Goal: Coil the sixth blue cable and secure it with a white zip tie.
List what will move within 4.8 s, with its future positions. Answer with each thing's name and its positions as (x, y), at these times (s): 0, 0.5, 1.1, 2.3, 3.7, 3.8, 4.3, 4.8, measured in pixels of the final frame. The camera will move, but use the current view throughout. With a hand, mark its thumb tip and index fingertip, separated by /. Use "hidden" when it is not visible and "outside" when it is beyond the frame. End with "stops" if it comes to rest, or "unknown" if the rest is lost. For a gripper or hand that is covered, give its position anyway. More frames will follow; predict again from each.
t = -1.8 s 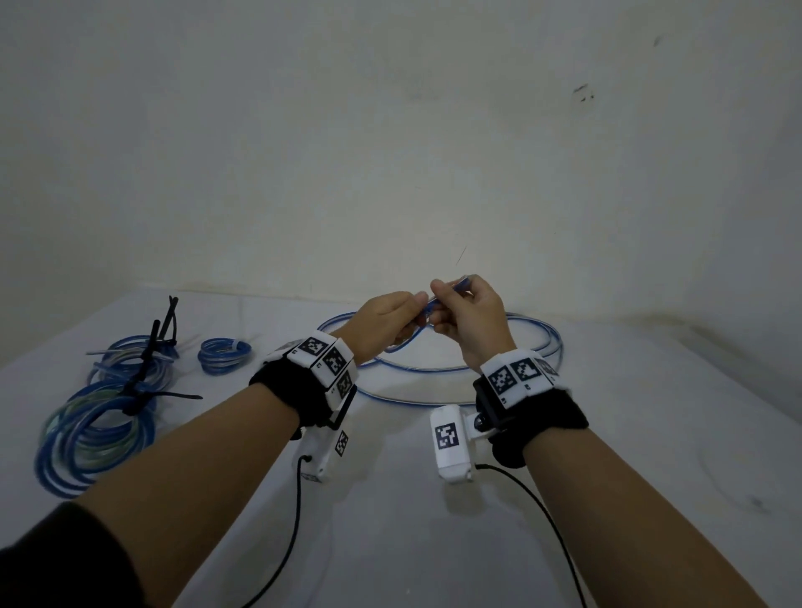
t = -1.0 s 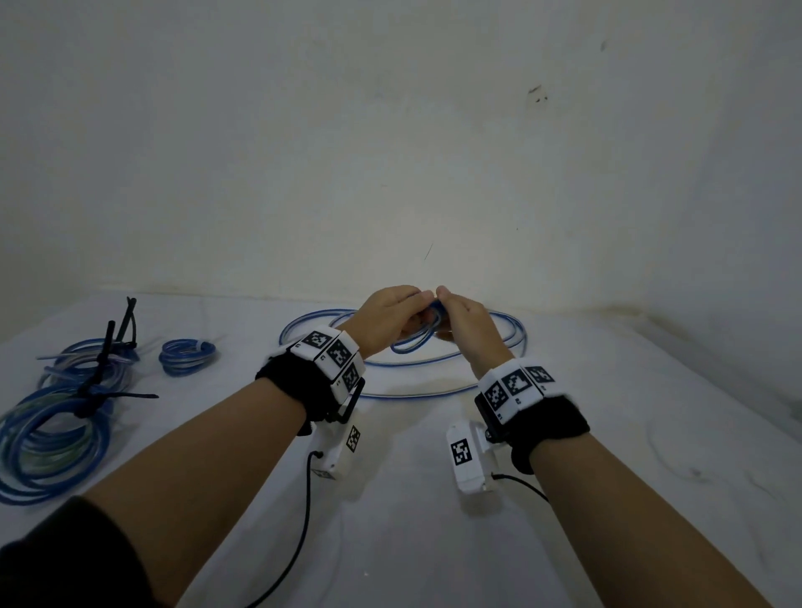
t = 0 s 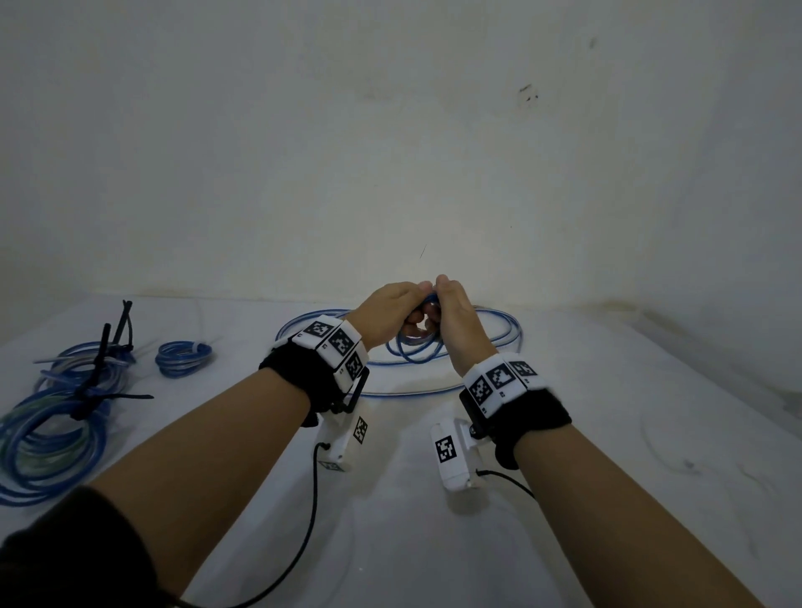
blue cable: (417, 333) (358, 326) (349, 338) (275, 346) (276, 350) (277, 353) (280, 356) (276, 350)
left hand: (427, 281)/(427, 311) (351, 271)/(353, 292) (349, 286)/(351, 314) (259, 292)/(265, 318) (272, 290)/(272, 323) (275, 294)/(272, 328) (278, 300)/(272, 326) (262, 293)/(260, 304)
right hand: (440, 276)/(426, 297) (366, 282)/(365, 293) (363, 296)/(356, 307) (277, 330)/(278, 332) (301, 298)/(281, 318) (300, 308)/(284, 326) (306, 318)/(298, 329) (294, 314)/(283, 324)

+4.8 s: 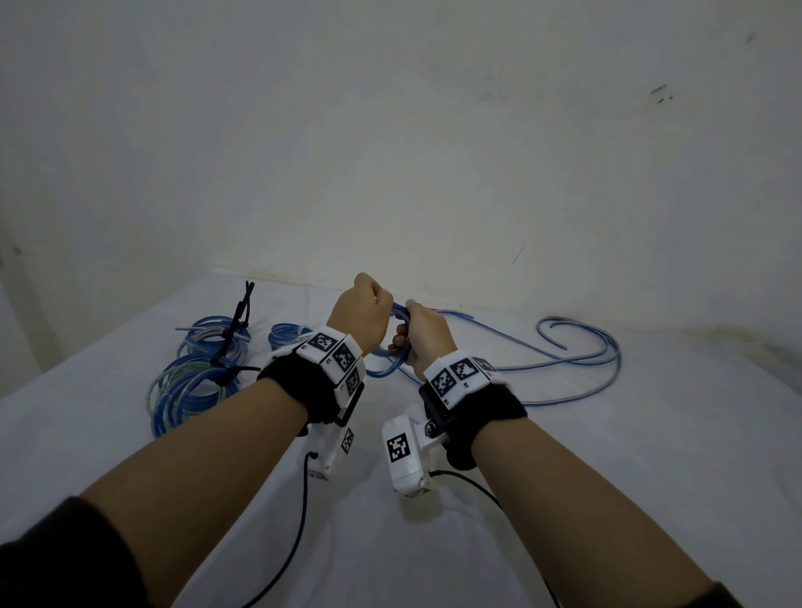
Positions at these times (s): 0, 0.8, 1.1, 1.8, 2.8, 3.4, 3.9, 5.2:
blue cable: (388, 343) (461, 360) (612, 408) (791, 471) (553, 331) (449, 339) (448, 304) (456, 303)
white zip tie: hidden hidden hidden outside (633, 307) (479, 286) (460, 275) (467, 275)
left hand: (381, 287)/(377, 298) (452, 310)/(450, 333) (610, 343)/(609, 383) outside/(776, 431) (539, 281)/(537, 304) (435, 281)/(434, 291) (439, 260)/(430, 260) (455, 270)/(454, 268)
right hand: (406, 310)/(398, 319) (533, 334)/(524, 346) (711, 400)/(706, 406) outside (620, 318)/(608, 325) (471, 292)/(462, 287) (478, 255)/(471, 264) (476, 277)/(478, 282)

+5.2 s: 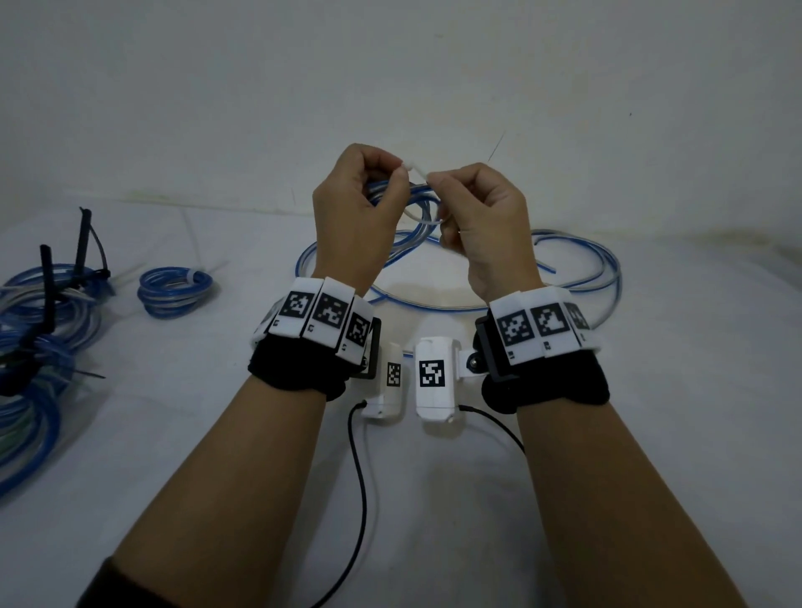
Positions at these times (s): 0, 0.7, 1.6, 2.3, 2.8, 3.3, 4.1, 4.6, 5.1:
blue cable: (403, 223) (408, 223) (407, 222) (405, 225) (416, 236) (411, 251) (422, 271) (411, 265) (408, 263)
white zip tie: (419, 176) (421, 175) (423, 168) (421, 172) (436, 196) (434, 232) (447, 233) (422, 213) (417, 214)
left hand: (398, 168)/(397, 166) (402, 172)/(400, 171) (401, 166)/(401, 164) (399, 171)/(400, 170) (427, 190)/(425, 192) (429, 209)/(430, 207) (444, 206)/(443, 214) (413, 183)/(413, 198) (406, 186)/(408, 199)
right hand: (433, 179)/(435, 187) (435, 174)/(436, 191) (439, 171)/(440, 179) (437, 175)/(440, 186) (446, 182)/(454, 195) (442, 199)/(436, 203) (454, 186)/(447, 216) (430, 211)/(427, 209) (433, 202)/(434, 211)

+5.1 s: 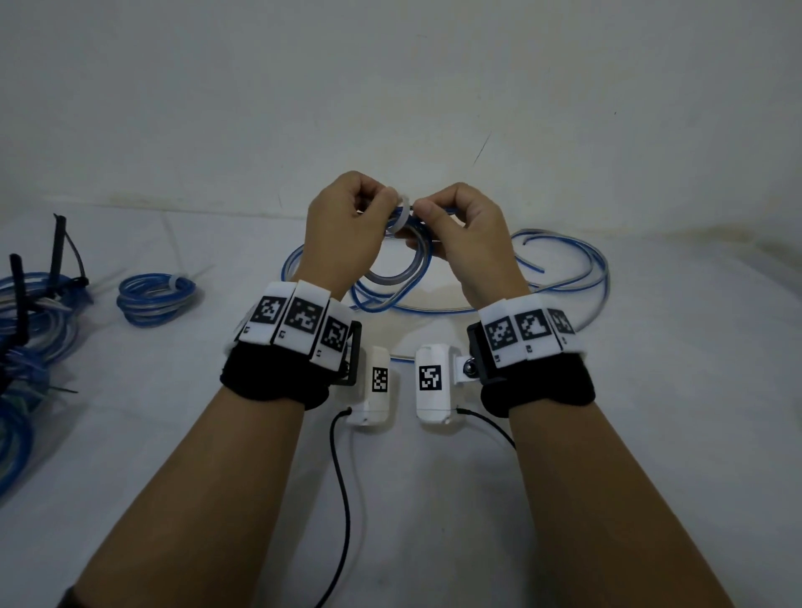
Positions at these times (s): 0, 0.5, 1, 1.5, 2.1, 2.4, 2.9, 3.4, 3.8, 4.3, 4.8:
blue cable: (393, 266) (390, 260) (396, 270) (414, 242) (409, 249) (400, 253) (393, 259) (390, 269) (385, 276) (406, 287) (392, 270)
white zip tie: (401, 216) (385, 203) (406, 196) (427, 190) (421, 183) (416, 193) (411, 210) (416, 231) (414, 235) (438, 246) (426, 220)
left hand: (390, 188)/(392, 201) (373, 181)/(376, 191) (389, 165)/(377, 208) (414, 201)/(420, 182) (414, 191)/(406, 192) (407, 187)/(392, 199) (411, 194)/(401, 203) (412, 215)/(413, 213) (413, 219)/(418, 217) (435, 235)/(437, 239) (423, 203)/(424, 210)
right hand: (417, 204)/(418, 213) (406, 217)/(402, 202) (402, 206)/(394, 207) (433, 193)/(427, 190) (426, 196)/(420, 192) (420, 200)/(410, 202) (424, 181)/(404, 197) (421, 209)/(415, 210) (422, 214)/(421, 215) (443, 226)/(440, 226) (426, 193)/(424, 209)

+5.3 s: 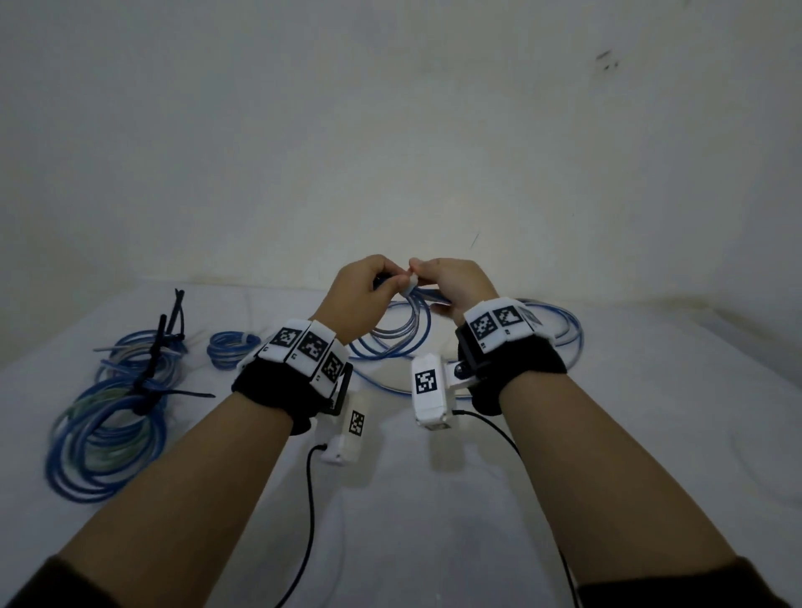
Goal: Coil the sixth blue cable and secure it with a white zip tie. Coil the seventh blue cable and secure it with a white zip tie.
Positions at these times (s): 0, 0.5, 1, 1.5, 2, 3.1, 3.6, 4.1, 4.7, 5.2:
blue cable: (393, 326) (348, 301) (310, 303) (240, 320) (218, 359) (208, 350) stops
white zip tie: (410, 283) (375, 250) (330, 238) (271, 294) (235, 318) hidden hidden hidden hidden hidden
blue cable: (558, 332) (558, 332) (558, 332) (558, 332) (558, 332) (402, 273) (400, 233) (371, 213) (346, 296) (325, 342)
left hand: (407, 275)/(406, 279) (354, 254)/(377, 269) (307, 264)/(309, 252) (249, 275)/(245, 274) (236, 261)/(239, 273) (352, 297)/(352, 303) (372, 254)/(380, 254) (319, 240)/(338, 255) (307, 250)/(319, 262) (299, 277)/(317, 290)
right hand: (410, 261)/(409, 276) (371, 253)/(366, 267) (343, 262)/(336, 260) (278, 296)/(280, 312) (245, 339)/(262, 346) (441, 268)/(443, 268) (428, 235)/(422, 242) (419, 266)/(407, 278) (363, 346)/(376, 353) (329, 374)/(341, 383)

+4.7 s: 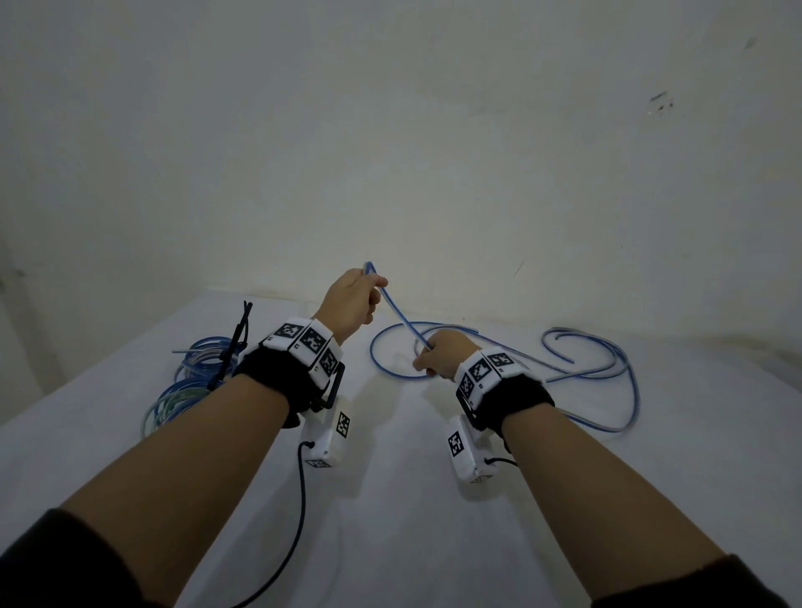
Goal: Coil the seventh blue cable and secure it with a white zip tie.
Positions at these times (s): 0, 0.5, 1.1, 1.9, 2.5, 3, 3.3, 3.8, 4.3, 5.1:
blue cable: (401, 316) (378, 358) (384, 366) (390, 346) (398, 331) (411, 308) (416, 270) (401, 305) (415, 304) (420, 302)
left hand: (374, 272)/(384, 284) (363, 296)/(377, 309) (376, 332)/(382, 344) (380, 325)/(371, 350) (385, 327)/(371, 347) (381, 285)/(376, 310) (356, 245)/(375, 248) (395, 261)/(404, 263) (370, 284)/(375, 293) (390, 287)/(394, 314)
right hand: (417, 364)/(430, 371) (385, 388)/(397, 397) (389, 379)/(394, 382) (395, 357)/(402, 354) (405, 342)/(414, 340) (428, 318)/(439, 316) (451, 319)/(453, 314) (417, 311)/(406, 316) (458, 300)/(454, 301) (448, 297)/(445, 301)

